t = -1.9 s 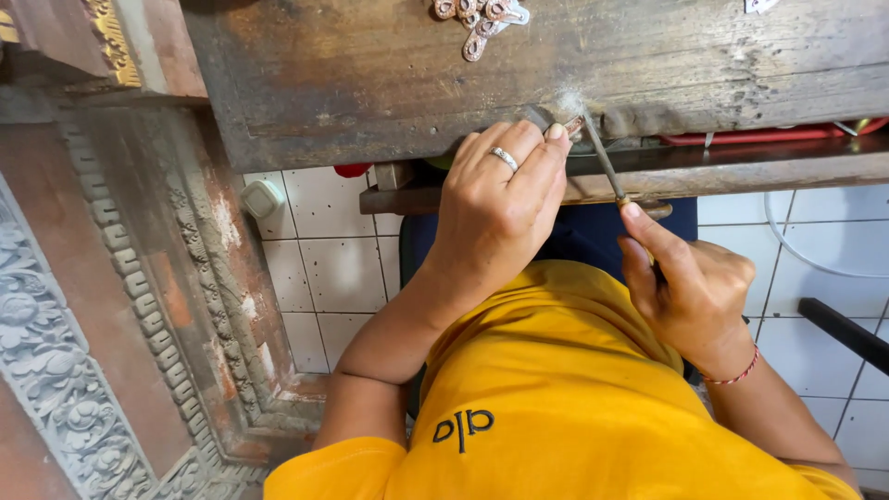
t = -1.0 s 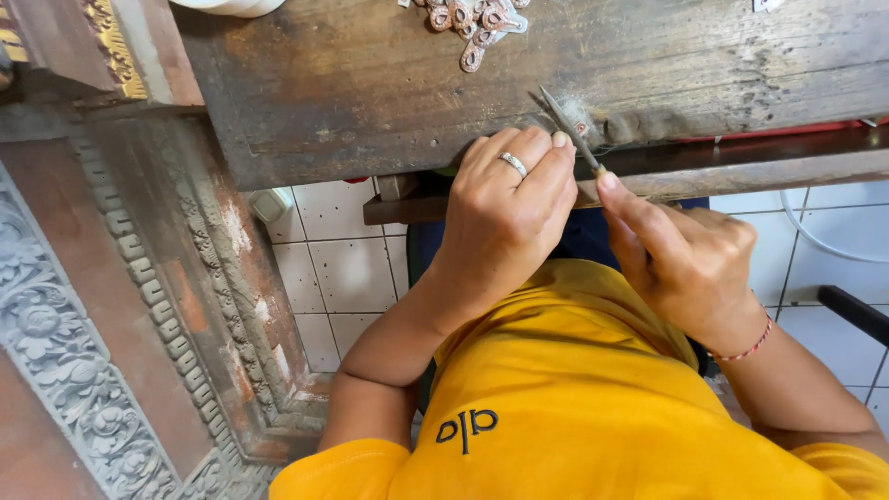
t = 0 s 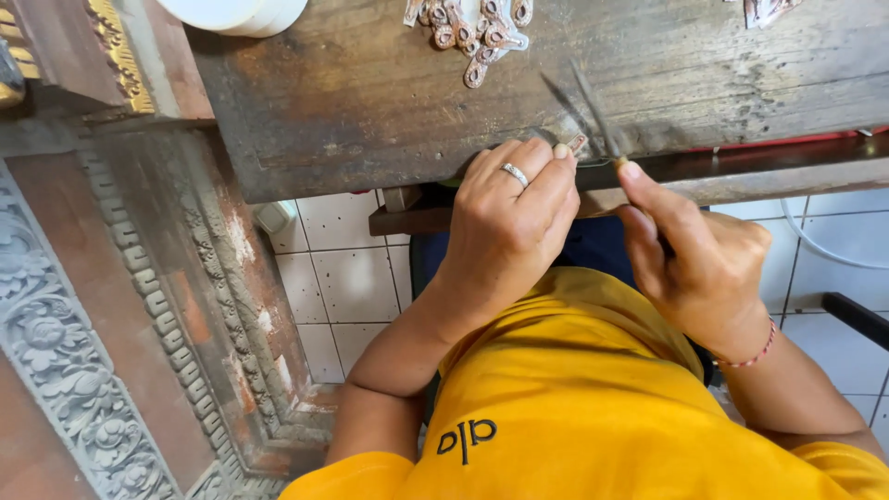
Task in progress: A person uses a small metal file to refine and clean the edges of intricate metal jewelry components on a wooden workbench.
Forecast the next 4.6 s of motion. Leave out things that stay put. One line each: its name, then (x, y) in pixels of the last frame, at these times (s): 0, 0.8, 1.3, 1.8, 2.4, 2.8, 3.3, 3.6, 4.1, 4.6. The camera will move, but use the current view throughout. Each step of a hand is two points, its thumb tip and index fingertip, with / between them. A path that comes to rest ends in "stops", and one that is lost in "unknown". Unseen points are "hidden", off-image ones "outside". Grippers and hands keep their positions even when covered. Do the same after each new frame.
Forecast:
small metal file with wooden handle: (614, 150) (589, 148) (612, 188) (633, 179) (600, 167) (595, 167) (610, 181) (607, 179) (606, 177) (624, 184)
left hand: (563, 157)/(562, 179) (562, 160)/(568, 176) (563, 166)/(565, 180) (558, 165)/(566, 176) (558, 166)/(563, 178) (552, 161)/(556, 184) (556, 161)/(561, 172) (561, 157)/(560, 179) (560, 161)/(563, 183) (558, 163)/(568, 161)
right hand: (641, 205)/(631, 172) (617, 201)/(604, 167) (641, 235)/(628, 212) (659, 232)/(655, 206) (626, 211)/(615, 191) (620, 210)/(610, 191) (638, 223)/(624, 209) (636, 223)/(622, 204) (631, 221)/(618, 201) (653, 225)/(641, 204)

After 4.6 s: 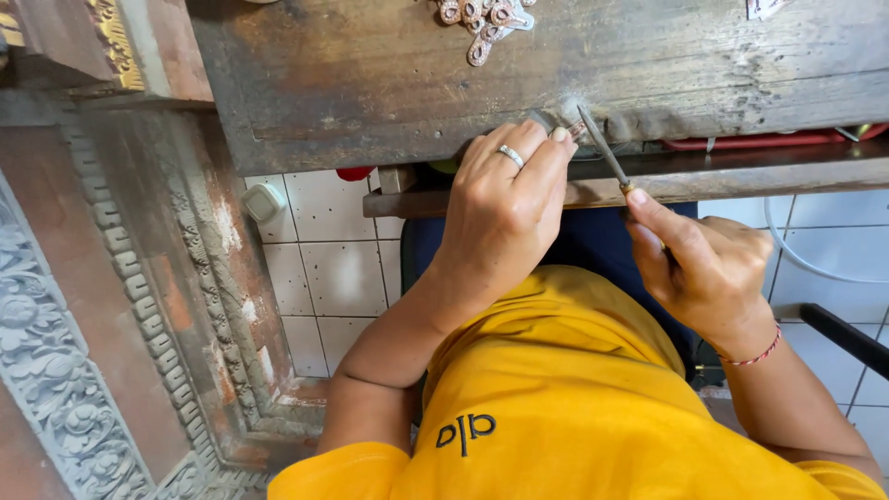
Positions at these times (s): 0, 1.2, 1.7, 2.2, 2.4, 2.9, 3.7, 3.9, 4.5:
small metal file with wooden handle: (620, 175) (609, 181) (606, 175) (613, 140) (617, 177) (607, 191) (621, 140) (622, 180) (594, 160)
left hand: (557, 145)/(567, 143) (550, 145)/(559, 163) (556, 141)/(563, 156) (559, 141)/(563, 157) (551, 147)/(562, 158) (552, 140)/(561, 165) (555, 135)/(560, 161) (557, 142)/(565, 160) (547, 138)/(549, 176)
right hand: (646, 217)/(635, 196) (638, 222)/(623, 207) (635, 225)/(621, 202) (633, 196)/(632, 160) (638, 230)/(636, 204) (632, 234)/(621, 214) (637, 202)/(643, 168) (640, 232)/(640, 206) (621, 209)/(607, 184)

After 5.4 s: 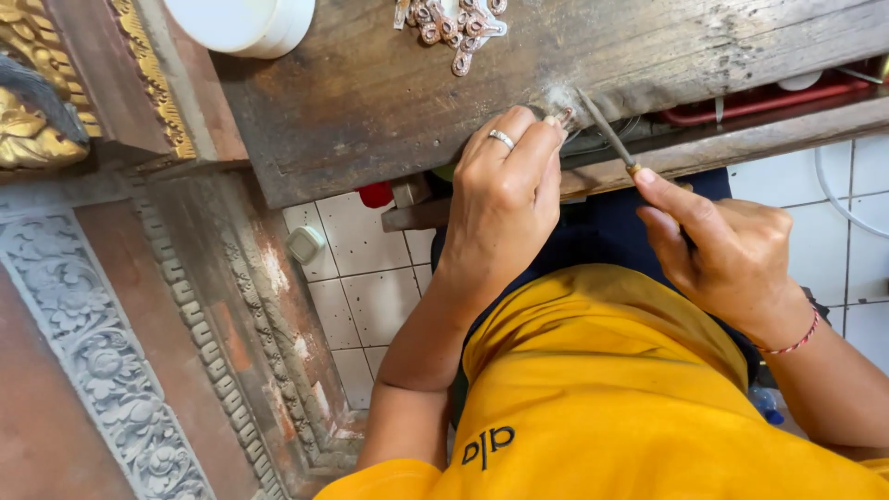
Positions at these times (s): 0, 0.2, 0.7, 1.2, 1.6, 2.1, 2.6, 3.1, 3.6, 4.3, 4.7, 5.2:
small metal file with wooden handle: (625, 157) (619, 167) (588, 147) (633, 140) (622, 174) (585, 141) (605, 126) (597, 127) (611, 140) (599, 155) (605, 173) (594, 156)
left hand: (547, 130)/(550, 152) (550, 134)/(555, 152) (551, 134)/(556, 148) (561, 126)/(563, 149) (563, 125)/(555, 162) (560, 122)/(558, 146) (559, 123)/(558, 148) (564, 114)/(564, 143) (557, 119)/(563, 141) stops
right hand: (653, 206)/(646, 177) (645, 214)/(636, 187) (618, 186)/(605, 162) (655, 195)/(654, 158) (650, 221)/(641, 191) (617, 185)/(600, 159) (630, 182)/(623, 143) (624, 176)/(614, 143) (636, 190)/(630, 155) (628, 197)/(613, 169) (637, 218)/(621, 187) (624, 207)/(609, 171)

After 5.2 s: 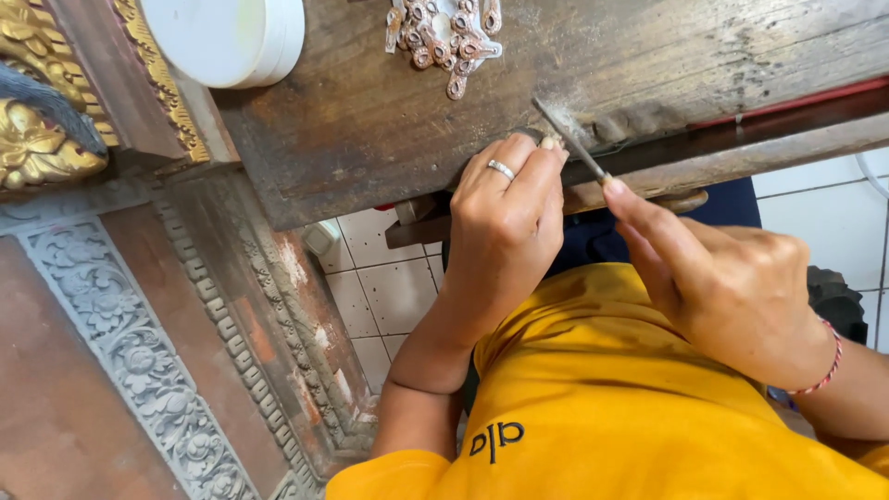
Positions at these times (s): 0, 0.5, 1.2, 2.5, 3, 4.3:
small metal file with wooden handle: (597, 171) outside outside outside (610, 138) (602, 157)
small ornate metal jewelry piece: (561, 137) (572, 29) outside (518, 79) (546, 138) (562, 138)
left hand: (552, 150)/(551, 181) (554, 29)/(550, 58) outside (520, 89)/(515, 74) (543, 147)/(532, 127) (539, 155)/(540, 183)
right hand: (630, 224)/(613, 188) (853, 60)/outside outside outside (639, 196)/(634, 162) (627, 207)/(618, 179)

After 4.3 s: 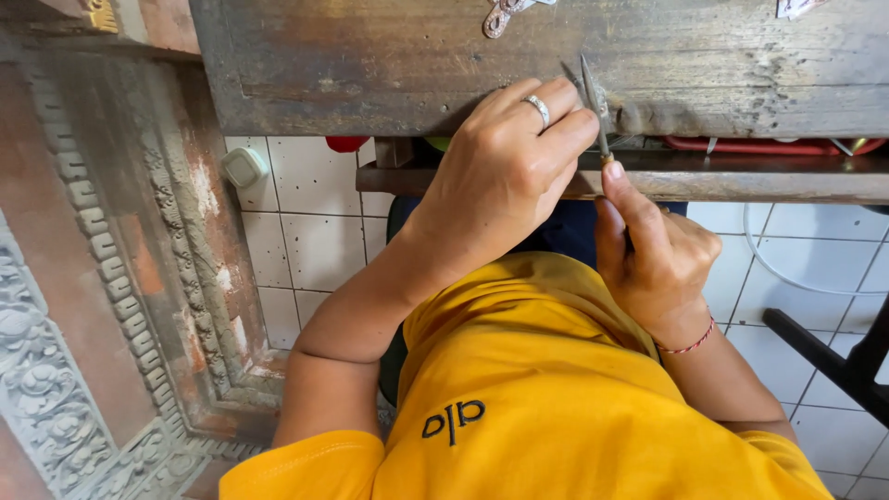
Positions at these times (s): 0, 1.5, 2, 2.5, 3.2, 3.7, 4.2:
small metal file with wooden handle: (604, 147) (606, 175) (604, 185) (601, 181) outside outside outside
small ornate metal jewelry piece: (599, 110) (612, 97) (611, 97) (610, 98) hidden hidden hidden
left hand: (567, 122)/(563, 152) (561, 121)/(559, 153) (560, 121)/(558, 154) (559, 121)/(557, 153) outside outside outside
right hand: (613, 203)/(614, 173) (623, 224)/(620, 198) (615, 236)/(616, 208) (616, 233)/(616, 204) outside outside outside

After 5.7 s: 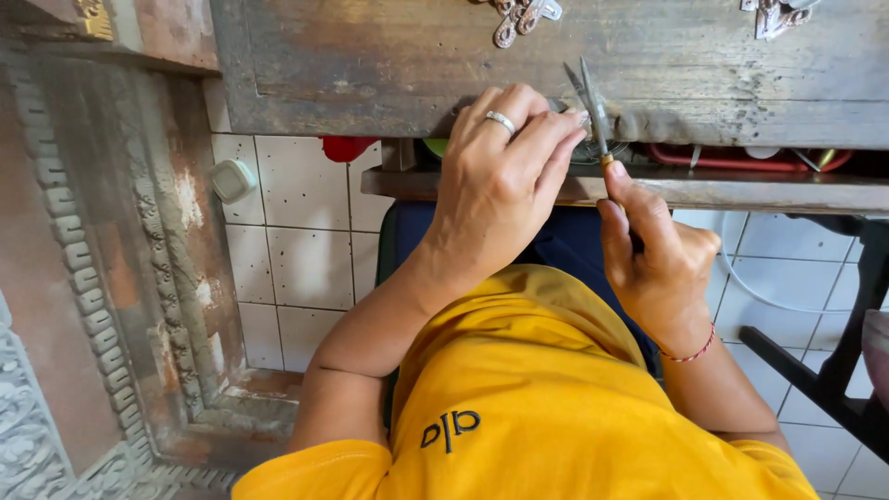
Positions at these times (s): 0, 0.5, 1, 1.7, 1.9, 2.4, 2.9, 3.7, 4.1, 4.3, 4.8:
small metal file with wooden handle: (603, 147) (614, 178) (607, 178) (608, 184) (600, 151) (605, 184) (610, 177) (597, 174) (633, 157) (605, 184) (600, 191)
small ornate metal jewelry piece: (585, 118) (592, 99) (595, 98) (596, 99) (593, 102) (599, 98) (597, 99) (605, 96) (604, 110) stops
left hand: (578, 123)/(574, 123) (565, 125)/(559, 152) (566, 118)/(561, 149) (563, 121)/(556, 152) (571, 117)/(561, 149) (569, 114)/(557, 149) (567, 113)/(558, 149) (566, 110)/(557, 145) (572, 115)/(565, 147) (569, 115)/(562, 147) (577, 107)/(573, 139)
right hand: (616, 199)/(616, 172) (630, 230)/(628, 202) (621, 227)/(617, 206) (622, 232)/(623, 207) (617, 202)/(610, 177) (624, 235)/(619, 210) (627, 230)/(625, 204) (620, 221)/(610, 194) (643, 212)/(646, 181) (623, 234)/(621, 209) (615, 236)/(613, 214)

